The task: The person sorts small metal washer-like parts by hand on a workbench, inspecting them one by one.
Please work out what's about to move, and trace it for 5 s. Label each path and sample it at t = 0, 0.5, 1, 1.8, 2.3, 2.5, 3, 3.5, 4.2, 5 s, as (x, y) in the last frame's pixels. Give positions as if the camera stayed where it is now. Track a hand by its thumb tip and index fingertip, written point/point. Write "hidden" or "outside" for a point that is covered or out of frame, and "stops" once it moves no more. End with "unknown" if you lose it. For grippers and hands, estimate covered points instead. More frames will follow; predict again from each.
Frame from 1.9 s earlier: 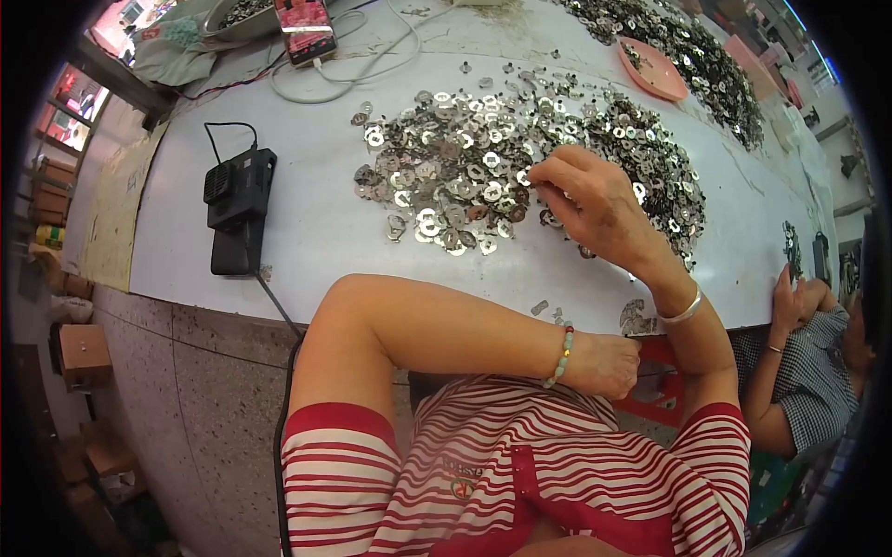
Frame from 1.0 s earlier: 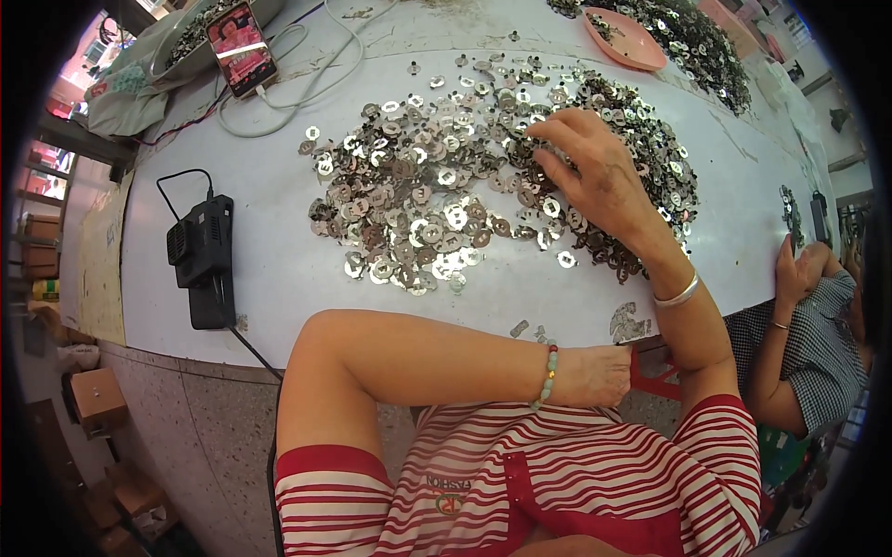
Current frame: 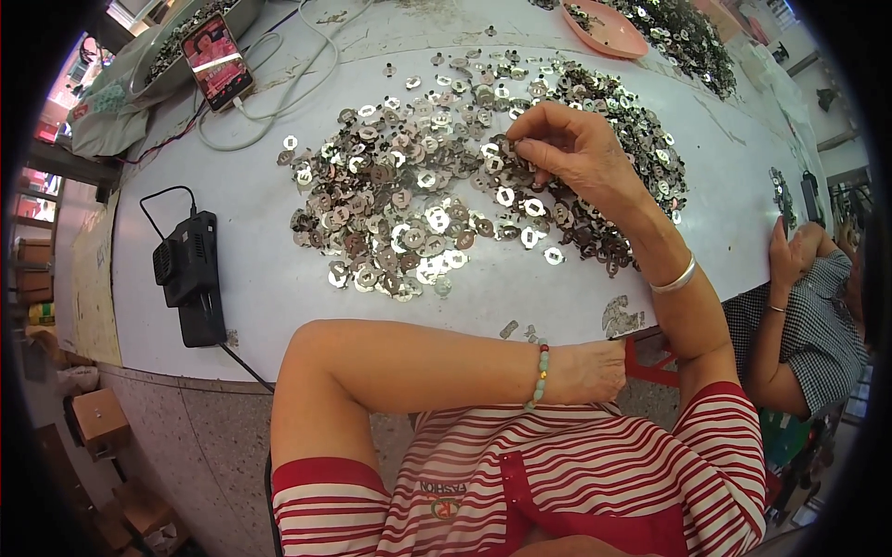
small metal washer part: (510, 145) (512, 153) (512, 158) (488, 161) hidden hidden hidden hidden hidden hidden
left hand: (597, 383)/(588, 378) (596, 385)/(589, 379) (599, 385)/(592, 380) (596, 378)/(587, 372) (597, 389)/(588, 381) (602, 395)/(591, 386) (638, 385)/(647, 377) (645, 350)/(657, 341) (590, 257)/(606, 248) (560, 197)/(567, 146)
right hand: (521, 146)/(514, 141) (521, 146)/(507, 140) (518, 150)/(505, 144) (515, 158)/(495, 144) (511, 183)/(492, 168) (578, 111)/(573, 101) (533, 135)/(537, 129) (546, 105)/(545, 96) (579, 93)/(572, 89) (565, 152)/(561, 117)

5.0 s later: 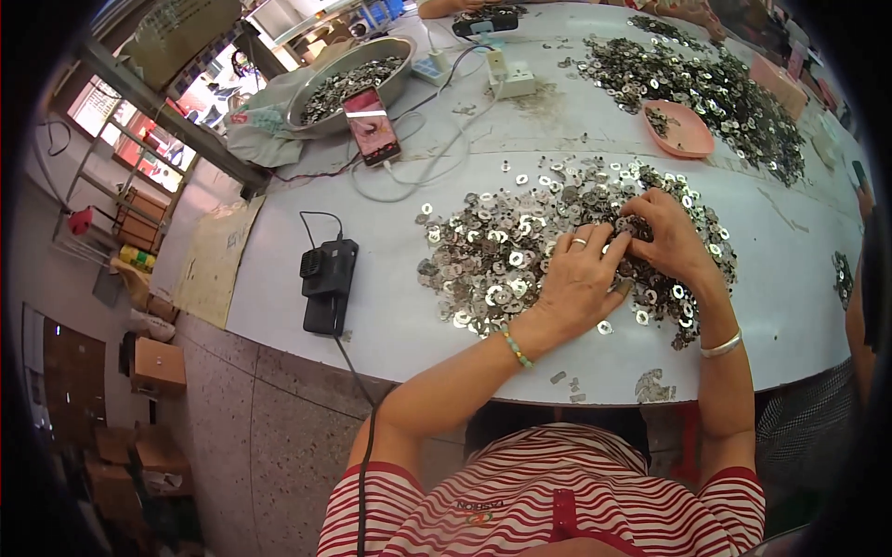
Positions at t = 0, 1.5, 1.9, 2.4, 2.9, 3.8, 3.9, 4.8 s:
left hand: (620, 278)/(626, 236) (577, 227)/(584, 217) (580, 231)/(590, 216) (586, 243)/(588, 225) (576, 226)/(579, 215) (599, 255)/(602, 246) (598, 253)/(598, 248) (579, 215)/(582, 208)
right hand: (631, 242)/(630, 213) (605, 224)/(608, 218) (621, 208)/(612, 200) (619, 248)/(608, 213) (635, 217)/(630, 200) (637, 208)/(628, 195) (638, 211)/(629, 197) (618, 220)/(604, 209)

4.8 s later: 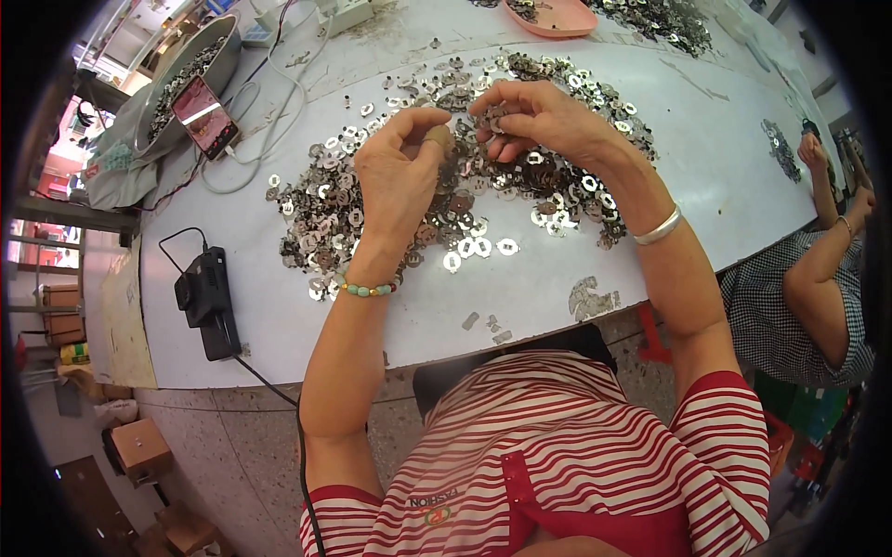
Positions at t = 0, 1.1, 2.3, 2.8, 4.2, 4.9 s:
left hand: (443, 130)/(445, 120) (444, 125)/(452, 112) (431, 143)/(429, 126) (433, 145)/(431, 131) (422, 141)/(426, 130) (433, 133)/(430, 126)
right hand: (494, 122)/(474, 115) (493, 127)/(465, 121) (486, 117)/(477, 108) (454, 101)/(441, 58) (507, 77)/(508, 59) (455, 129)/(445, 108)

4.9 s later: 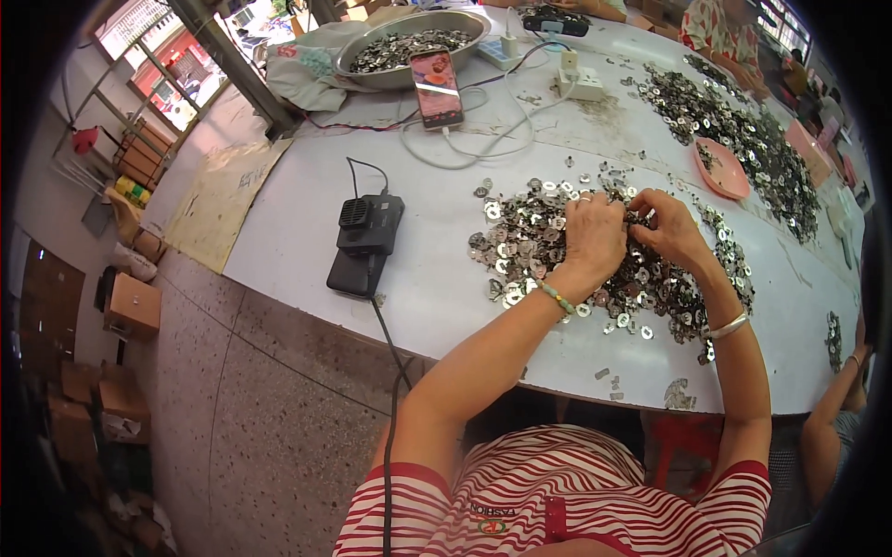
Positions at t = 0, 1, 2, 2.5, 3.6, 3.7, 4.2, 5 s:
left hand: (619, 223)/(619, 217) (622, 219)/(624, 218) (626, 222)/(624, 223) (617, 217)/(621, 215) (642, 249)/(645, 242) (646, 261)/(649, 251) (641, 260)/(643, 255) (639, 261)/(642, 256)
right hand: (635, 229)/(635, 210) (639, 304)/(638, 241) (647, 270)/(649, 245) (659, 253)/(663, 239) (700, 218)/(687, 219) (701, 220)/(690, 221) (707, 220)/(692, 223) (708, 220)/(701, 236)

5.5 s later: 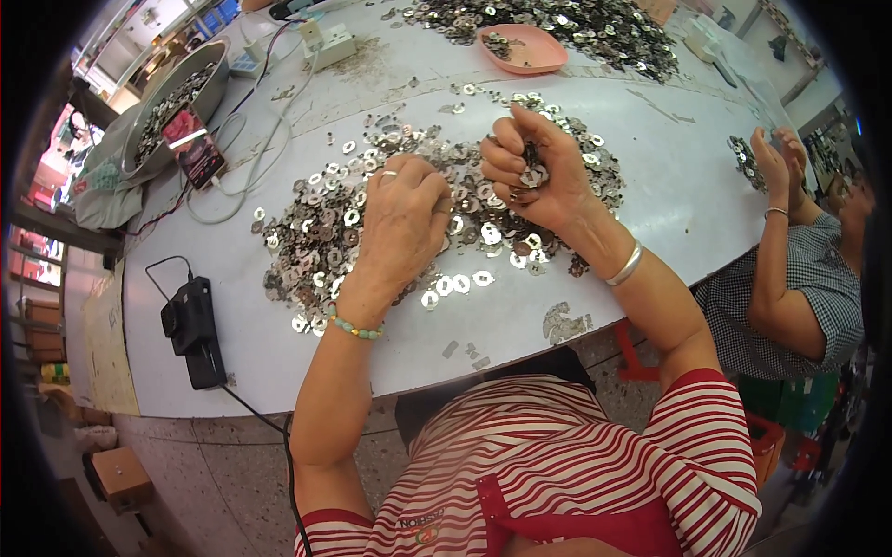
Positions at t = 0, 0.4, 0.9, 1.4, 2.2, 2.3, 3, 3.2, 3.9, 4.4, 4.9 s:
handful of metal washers: (532, 167) (512, 184) hidden hidden hidden hidden hidden hidden hidden hidden hidden
shiny metal washer part: hidden hidden hidden hidden (451, 180) (453, 175) (446, 167) (434, 168) (448, 165) (451, 186) (451, 180)
left hand: (446, 200)/(443, 197) (454, 197)/(450, 188) (438, 195)/(438, 183) (418, 184)/(418, 179) (443, 171)/(436, 173) (443, 169)/(439, 171) (428, 173)/(430, 165) (429, 182)/(428, 165) (441, 177)/(441, 169) (438, 178)/(444, 188) (438, 178)/(445, 190)
right hand: (514, 105)/(523, 149) (489, 148)/(496, 180) (466, 185)/(466, 186) (457, 194)/(457, 189) (455, 195)/(461, 184) (458, 191)/(461, 184) (461, 180)/(460, 167) (447, 182)/(449, 171) (457, 180)/(455, 191) (462, 173)/(457, 206) (464, 166)/(456, 203)

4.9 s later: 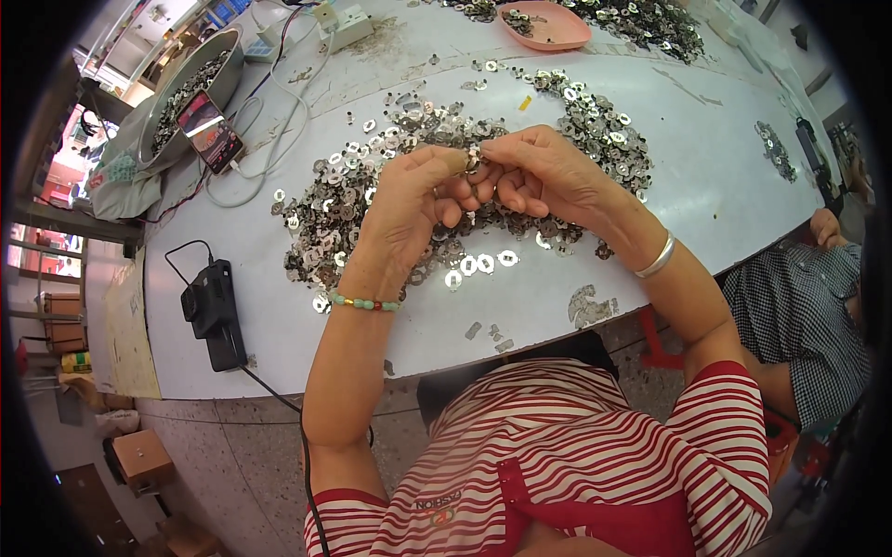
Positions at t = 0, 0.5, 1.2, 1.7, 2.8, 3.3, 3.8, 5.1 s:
left hand: (461, 153)/(468, 165) (463, 149)/(471, 164) (462, 148)/(464, 142) (320, 134)/(298, 123) (327, 121)/(335, 104) (326, 124)/(336, 105) (320, 125)/(331, 106) (354, 138)/(368, 122)
right hand: (487, 142)/(480, 180) (485, 150)/(483, 186) (496, 179)/(505, 175) (493, 169)/(493, 162) (467, 244)/(438, 226) (482, 185)/(470, 176) (490, 167)/(483, 166) (495, 198)/(487, 192)

